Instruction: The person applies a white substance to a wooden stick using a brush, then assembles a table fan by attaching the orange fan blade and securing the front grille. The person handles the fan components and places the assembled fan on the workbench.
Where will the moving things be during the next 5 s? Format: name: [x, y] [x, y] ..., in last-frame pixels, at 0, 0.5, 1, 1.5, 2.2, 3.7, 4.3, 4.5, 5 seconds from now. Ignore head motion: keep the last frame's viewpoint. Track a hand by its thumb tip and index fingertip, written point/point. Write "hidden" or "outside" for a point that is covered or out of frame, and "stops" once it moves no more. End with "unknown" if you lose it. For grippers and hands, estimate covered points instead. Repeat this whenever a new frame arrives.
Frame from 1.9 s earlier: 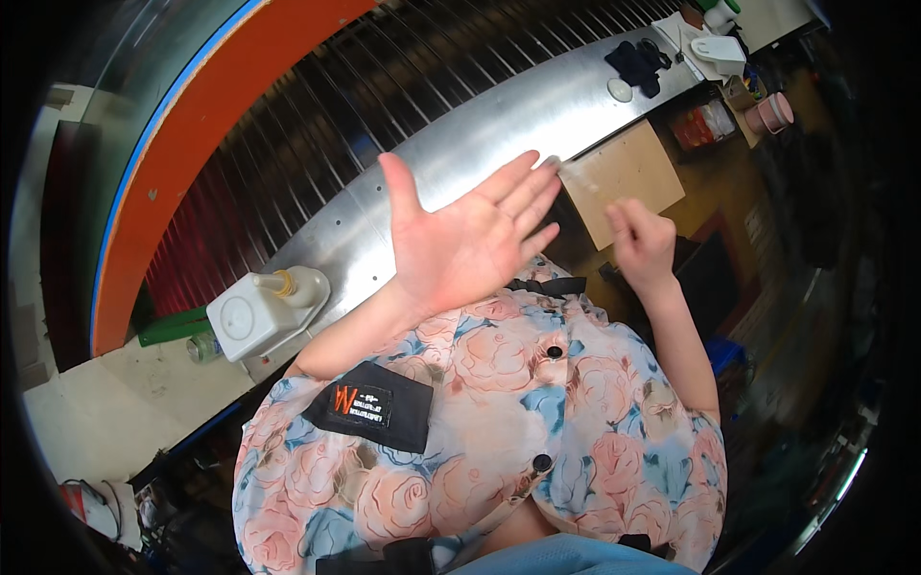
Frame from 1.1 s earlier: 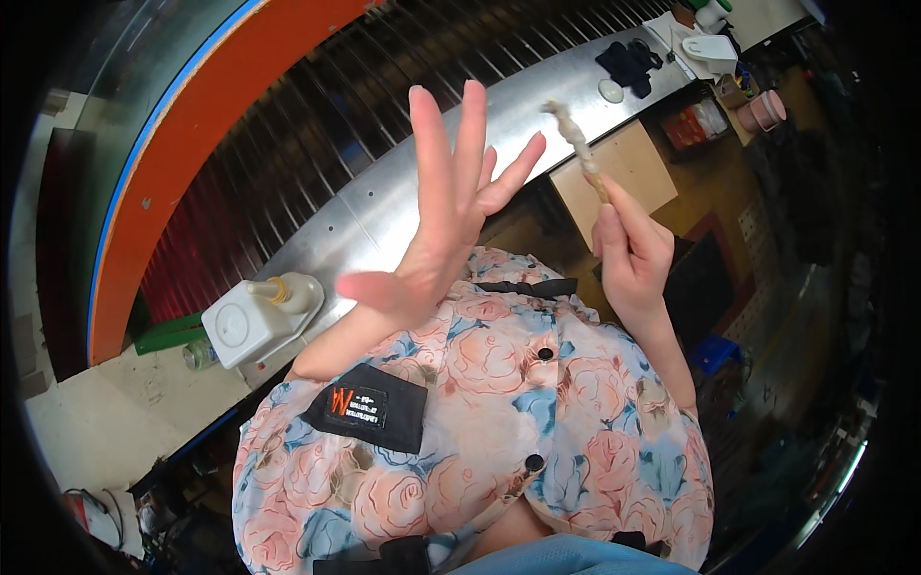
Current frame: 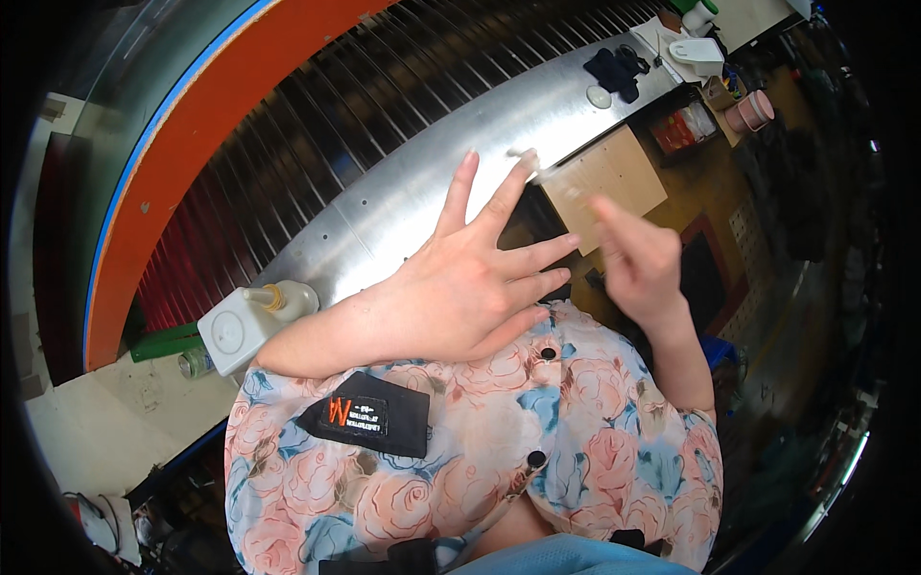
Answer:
wooden stick with white-coated tip: [587, 201] [596, 196] [577, 215] [562, 266] [604, 305] [602, 164] [609, 146] [612, 140] [644, 166]
left hand: [534, 316]/[549, 274] [525, 299]/[526, 275] [488, 308]/[485, 287] [492, 316]/[479, 290] [505, 337]/[499, 316] [621, 163]/[630, 105] [637, 191]/[649, 134] [623, 150]/[621, 81] [626, 178]/[650, 124]
right hand: [596, 223]/[592, 194] [601, 215]/[595, 188] [596, 235]/[593, 208] [605, 284]/[591, 263] [616, 312]/[599, 275] [614, 194]/[679, 112] [727, 199]/[757, 107] [655, 271]/[744, 126] [852, 271]/[839, 150]

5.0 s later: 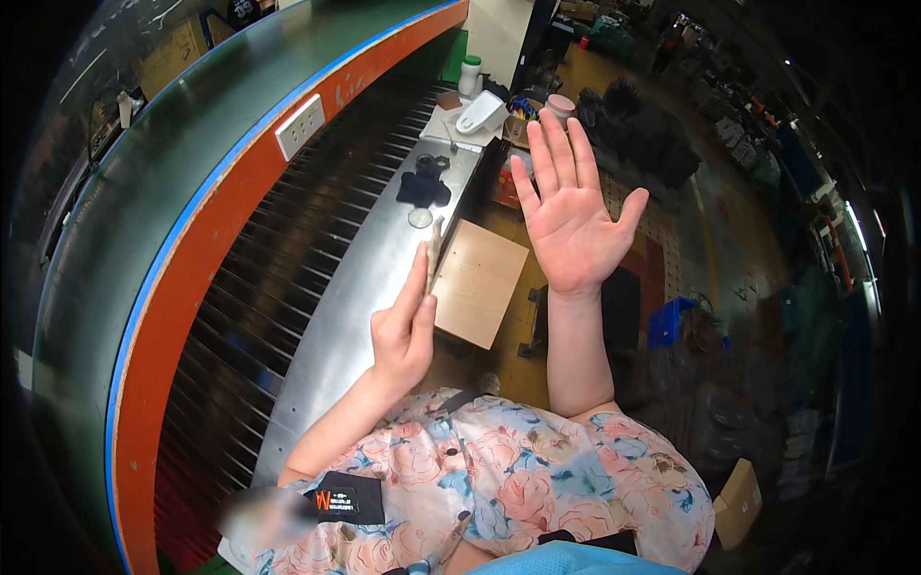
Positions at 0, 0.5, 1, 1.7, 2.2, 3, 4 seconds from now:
wooden stick with white-coated tip: [429, 283] [492, 303] [312, 293] [402, 356] [407, 355] [392, 358] [350, 345]
left hand: [424, 300]/[414, 252] [476, 321]/[476, 268] [310, 300]/[295, 250] [385, 376]/[402, 340] [400, 372]/[411, 336] [388, 371]/[401, 330] [354, 353]/[369, 320]
right hand: [655, 188]/[568, 118] [568, 194]/[452, 147] [424, 361]/[393, 297] [473, 397]/[443, 363] [486, 371]/[461, 336] [487, 410]/[472, 394] [513, 318]/[435, 276]

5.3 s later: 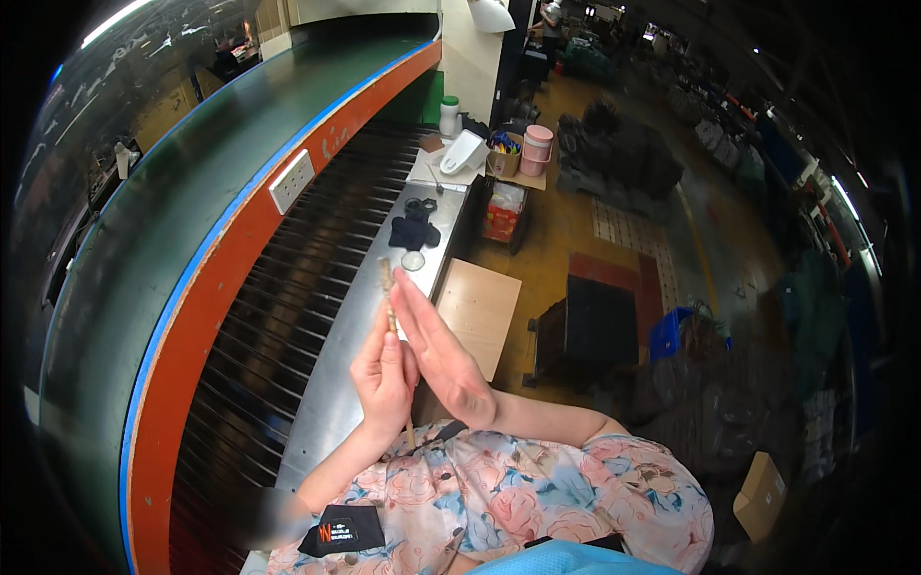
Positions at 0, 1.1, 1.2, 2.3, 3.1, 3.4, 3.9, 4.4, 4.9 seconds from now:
wooden stick with white-coated tip: [393, 331] [419, 328] [429, 328] [499, 282] [385, 337] [444, 334] [551, 350] [589, 345] [566, 348]
left hand: [391, 338]/[387, 300] [419, 342]/[404, 297] [431, 346]/[419, 300] [508, 289]/[481, 249] [389, 334]/[385, 320] [442, 336]/[444, 315] [410, 338]/[469, 293] [442, 340]/[509, 293] [533, 440]/[488, 325]
right hand: [462, 397]/[410, 275] [442, 355]/[422, 252] [456, 329]/[429, 238] [755, 379]/[818, 299] [587, 263]/[597, 187] [486, 346]/[463, 311] [567, 367]/[555, 345] [597, 364]/[591, 343] [582, 370]/[574, 348]

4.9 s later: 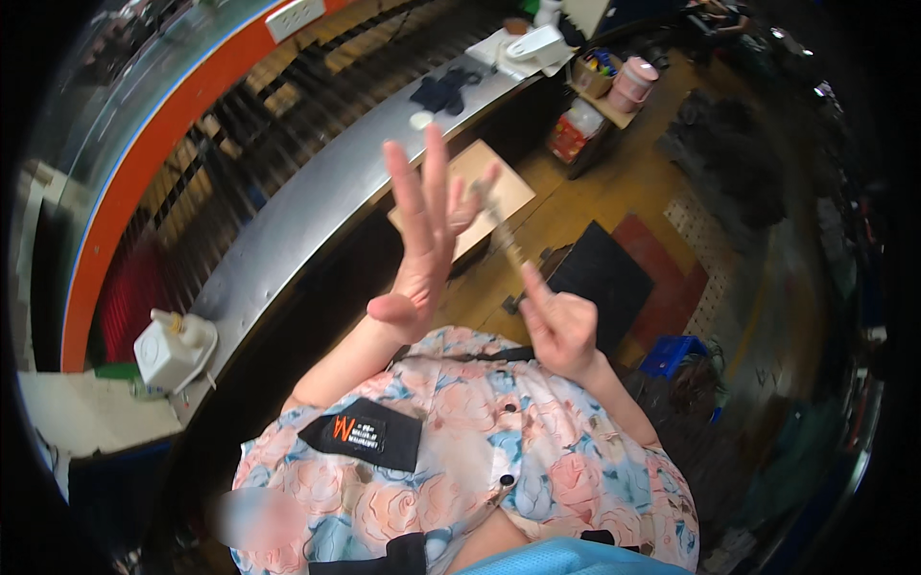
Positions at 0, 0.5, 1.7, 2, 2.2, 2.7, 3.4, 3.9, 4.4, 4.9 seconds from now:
wooden stick with white-coated tip: [517, 259] [521, 245] [530, 255] [594, 223] [520, 275] [518, 300] [528, 263] [511, 265] [511, 269] [514, 276]
left hand: [348, 327]/[386, 151] [492, 337]/[517, 175] [489, 305]/[540, 268] [497, 324]/[525, 297] [486, 315]/[512, 291] [462, 331]/[458, 309] [479, 310]/[481, 269] [483, 311]/[478, 278] [480, 310]/[487, 268] [490, 309]/[496, 274]
right hand: [526, 300]/[524, 263] [531, 285]/[530, 239] [558, 295]/[548, 256] [601, 270]/[602, 230] [547, 315]/[533, 276] [554, 340]/[535, 302] [566, 307]/[546, 267] [560, 305]/[537, 272] [561, 305]/[544, 275] [561, 308]/[542, 281]

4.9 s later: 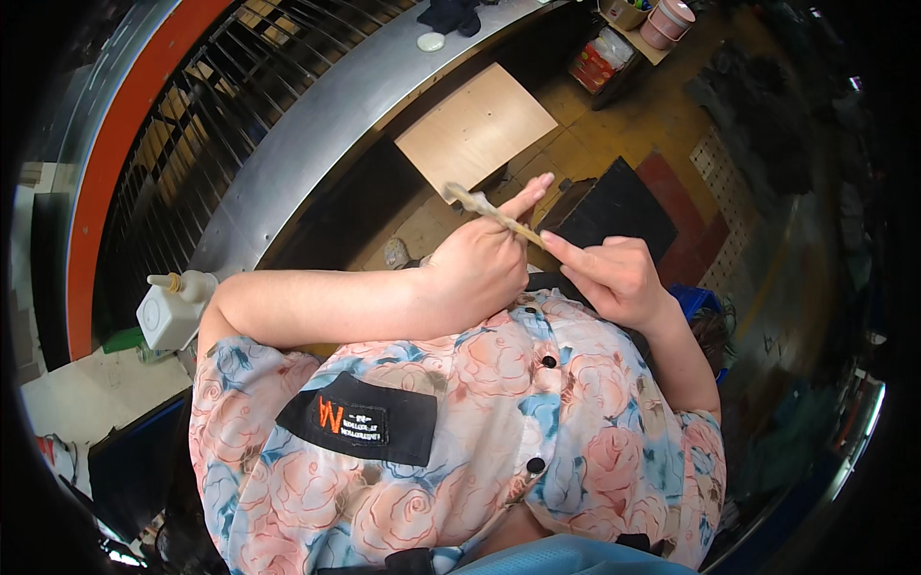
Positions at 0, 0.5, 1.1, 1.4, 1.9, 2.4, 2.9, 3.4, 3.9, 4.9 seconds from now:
wooden stick with white-coated tip: [522, 231] [606, 225] [534, 278] [603, 226] [547, 225] [573, 231] [608, 209] [549, 263] [601, 256] [597, 268]
left hand: [492, 268]/[503, 225] [522, 253]/[566, 201] [521, 263]/[563, 207] [515, 261]/[553, 216] [522, 274]/[564, 236] [515, 282]/[561, 253] [509, 281]/[540, 246] [495, 292]/[506, 261] [487, 296]/[494, 272] [472, 312]/[462, 305]
right hand: [575, 274]/[555, 242] [618, 252]/[607, 225] [588, 270]/[592, 263] [629, 233]/[629, 228] [586, 228]/[591, 220] [600, 232]/[601, 228] [620, 224]/[618, 221] [588, 263]/[591, 260] [624, 260]/[623, 259] [638, 270]/[646, 269]

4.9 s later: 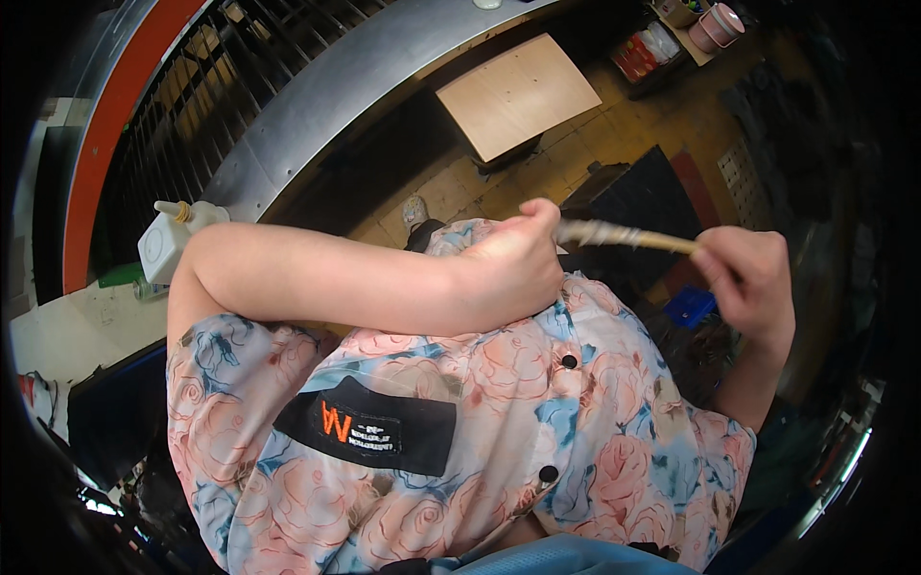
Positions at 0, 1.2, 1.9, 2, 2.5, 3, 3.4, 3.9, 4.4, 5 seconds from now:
wooden stick with white-coated tip: [651, 240] [687, 208] [590, 201] [619, 207] [621, 209] [673, 175] [570, 141] [569, 159] [505, 127] [495, 130]
left hand: [506, 270]/[497, 261] [578, 263]/[588, 245] [552, 275]/[549, 263] [553, 276]/[553, 266] [551, 255]/[540, 247] [582, 152]/[589, 92] [570, 117]/[586, 112] [561, 140]/[582, 134] [433, 101]/[439, 82] [415, 125]/[415, 106]
right hand: [691, 249]/[699, 250] [684, 213]/[679, 223] [625, 212]/[633, 219] [625, 209]/[633, 217] [627, 212]/[630, 221] [669, 199]/[655, 210] [599, 176]/[600, 181] [588, 188]/[585, 186] [527, 131]/[527, 138] [509, 143]/[509, 142]

